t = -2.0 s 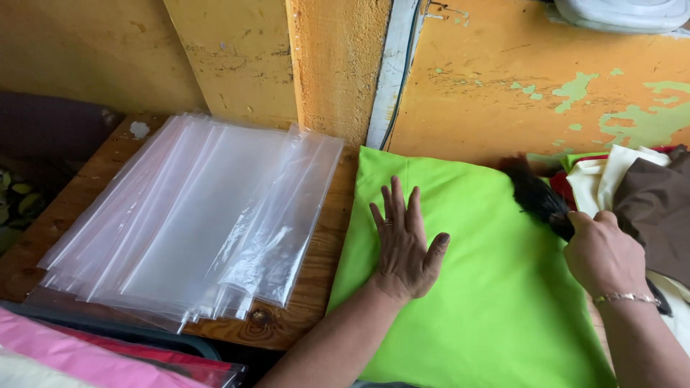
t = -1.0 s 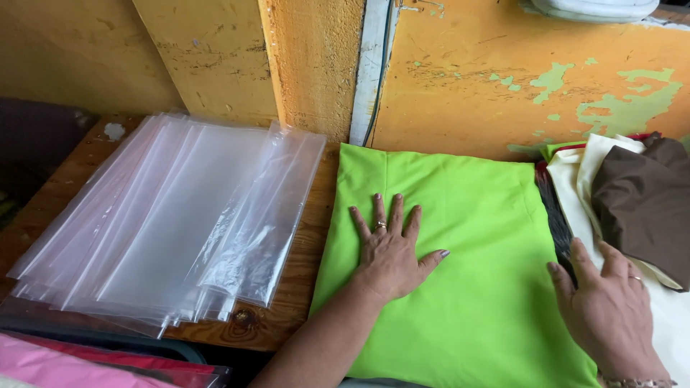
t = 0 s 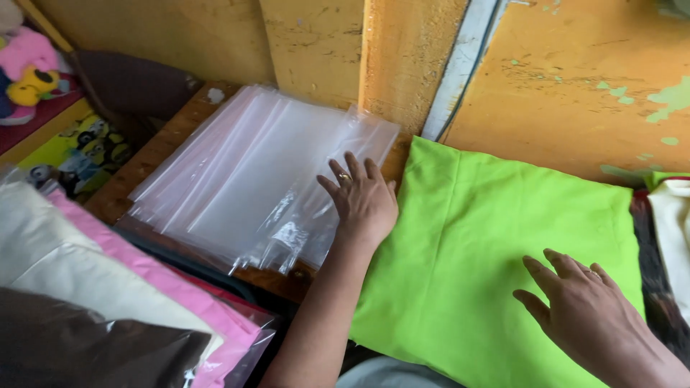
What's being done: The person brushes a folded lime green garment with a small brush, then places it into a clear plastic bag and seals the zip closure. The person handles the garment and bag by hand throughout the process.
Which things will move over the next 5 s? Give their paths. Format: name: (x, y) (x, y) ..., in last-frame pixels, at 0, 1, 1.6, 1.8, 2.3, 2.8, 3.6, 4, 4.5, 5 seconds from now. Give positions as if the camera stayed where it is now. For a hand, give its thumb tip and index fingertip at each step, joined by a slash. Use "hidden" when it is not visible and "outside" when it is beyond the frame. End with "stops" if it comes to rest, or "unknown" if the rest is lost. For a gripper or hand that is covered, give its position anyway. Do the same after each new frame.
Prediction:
clear plastic zip bag: (329, 194) (367, 173) (467, 202) (473, 200) (455, 208) (486, 214) (473, 191) (473, 202) (453, 174) (399, 170)
left hand: (390, 182)/(366, 160) (394, 192)/(369, 173) (462, 200)/(411, 167) (448, 192)/(432, 176) (449, 194)/(434, 160) (444, 193)/(404, 156) (369, 172)/(340, 135) (484, 260)/(453, 213) (412, 180)/(412, 188) (471, 223)/(484, 190)
right hand: (515, 297)/(527, 257) (439, 217)/(439, 205) (477, 191)/(468, 187) (490, 198)/(478, 194) (454, 221)/(467, 195) (577, 185)/(576, 187) (565, 203)/(562, 196) (591, 215)/(592, 213) (513, 221)/(518, 223) (489, 231)/(491, 231)

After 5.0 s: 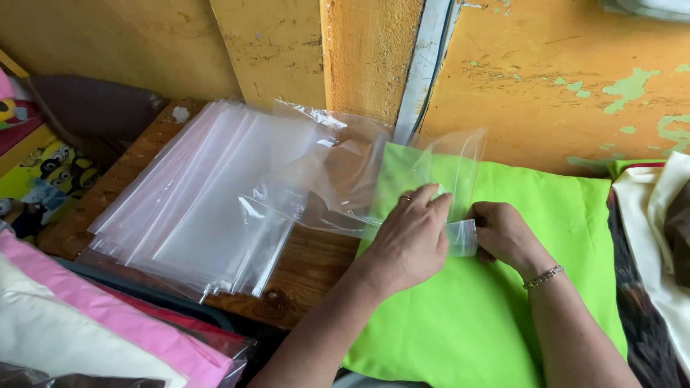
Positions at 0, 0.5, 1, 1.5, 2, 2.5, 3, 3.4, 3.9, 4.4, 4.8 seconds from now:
folded lime green garment: (483, 269) (483, 269) (483, 269) (483, 269) (483, 269) (483, 269) (484, 258) (488, 288) (588, 222) (526, 272) (530, 288)
clear plastic zip bag: (367, 181) (364, 183) (361, 184) (367, 184) (358, 187) (356, 185) (331, 183) (328, 181) (325, 181) (341, 202) (352, 190)
left hand: (439, 232)/(450, 196) (458, 211)/(437, 214) (441, 212)/(432, 203) (417, 193)/(408, 179) (426, 218)/(424, 210) (449, 249)/(418, 206) (421, 253)/(379, 185) (401, 245)/(383, 185) (400, 175)/(385, 150) (396, 198)/(394, 208) (408, 188)/(415, 176)
right hand: (464, 233)/(466, 234) (429, 241)/(440, 242) (439, 216)/(440, 235) (453, 229)/(456, 232) (512, 208)/(538, 179) (465, 211)/(474, 153) (487, 212)/(499, 188) (448, 371)/(481, 276) (591, 275)/(602, 246) (568, 271)/(523, 229) (530, 286)/(479, 253)

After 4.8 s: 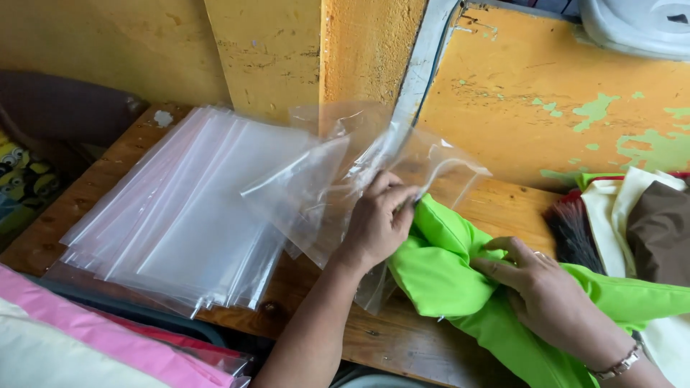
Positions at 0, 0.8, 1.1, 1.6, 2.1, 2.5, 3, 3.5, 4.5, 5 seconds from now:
folded lime green garment: (523, 291) (517, 257) (516, 252) (496, 247) (486, 241) (481, 270) (475, 283) (470, 289) (474, 280) (465, 281)
clear plastic zip bag: (356, 199) (354, 223) (361, 220) (362, 215) (367, 208) (366, 245) (361, 249) (367, 238) (378, 226) (379, 228)
left hand: (412, 198)/(417, 186) (438, 242)/(451, 209) (463, 270)/(475, 238) (439, 212)/(439, 189) (460, 234)/(447, 196) (487, 297)/(472, 243) (478, 229)/(454, 178) (501, 214)/(497, 199) (492, 227)/(481, 186) (489, 215)/(482, 180)
right hand: (521, 290)/(474, 259) (478, 237)/(456, 229) (475, 225)/(475, 219) (444, 268)/(448, 209) (440, 312)/(441, 257) (501, 334)/(491, 296) (507, 219)/(515, 189) (490, 246)/(487, 238) (559, 263)/(574, 218) (498, 327)/(508, 273)

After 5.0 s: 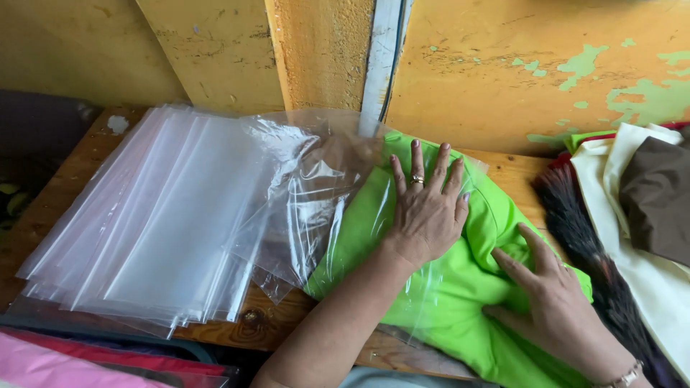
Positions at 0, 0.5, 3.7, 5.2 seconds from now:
folded lime green garment: (453, 264) (413, 232) (428, 245) (455, 253)
clear plastic zip bag: (356, 221) (374, 211) (438, 246) (471, 256)
left hand: (470, 196)/(461, 158) (523, 220)/(512, 187) (507, 235)/(478, 182) (463, 210)/(431, 194)
right hand: (488, 310)/(495, 253) (494, 264)/(487, 254) (602, 287)/(606, 200) (550, 245)/(544, 227)

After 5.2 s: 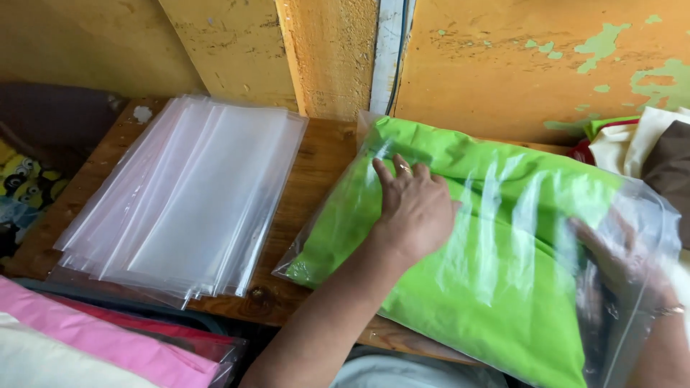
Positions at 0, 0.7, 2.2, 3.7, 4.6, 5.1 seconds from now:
folded lime green garment: (458, 242) (456, 218) (429, 255) (425, 261) stops
clear plastic zip bag: (474, 246) (467, 222) (438, 256) (428, 262) stops
left hand: (463, 197)/(434, 182) (454, 167)/(437, 141) (507, 194)/(493, 159) (520, 233)/(521, 199) (516, 245)/(510, 203) (482, 205)/(448, 189)
right hand: (559, 237)/(555, 218) (549, 215)/(551, 202) (535, 229)/(529, 211) (586, 224)/(583, 213) (576, 211)/(574, 216) (577, 218)/(581, 227)

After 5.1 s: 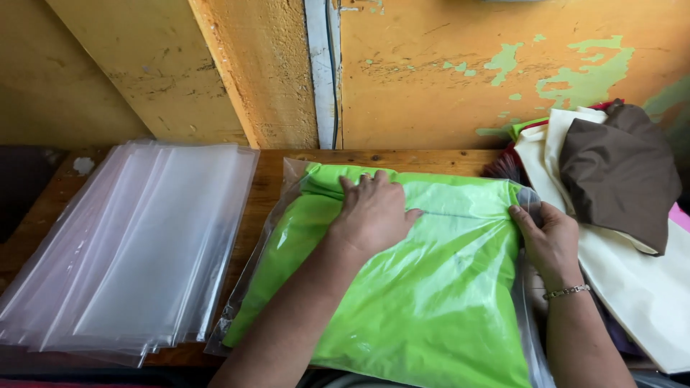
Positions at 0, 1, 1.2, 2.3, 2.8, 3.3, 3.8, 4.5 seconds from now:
folded lime green garment: (388, 269) (386, 257) (385, 264) (387, 265) (354, 263) (354, 260) (354, 258) (354, 264)
clear plastic zip bag: (390, 269) (391, 261) (390, 266) (389, 268) (354, 265) (358, 261) (359, 258) (359, 265)
left hand: (424, 210)/(393, 199) (378, 179)/(359, 157) (397, 183)/(392, 167) (430, 202)/(420, 171) (453, 215)/(441, 180) (459, 173)/(447, 160) (453, 169)/(445, 167) (462, 190)/(457, 168)
right hand: (512, 210)/(517, 217) (529, 213)/(504, 220) (519, 286)/(512, 299) (528, 332)/(502, 308) (461, 298)/(451, 271) (484, 188)/(503, 187) (463, 185)/(470, 170) (490, 186)/(478, 184)

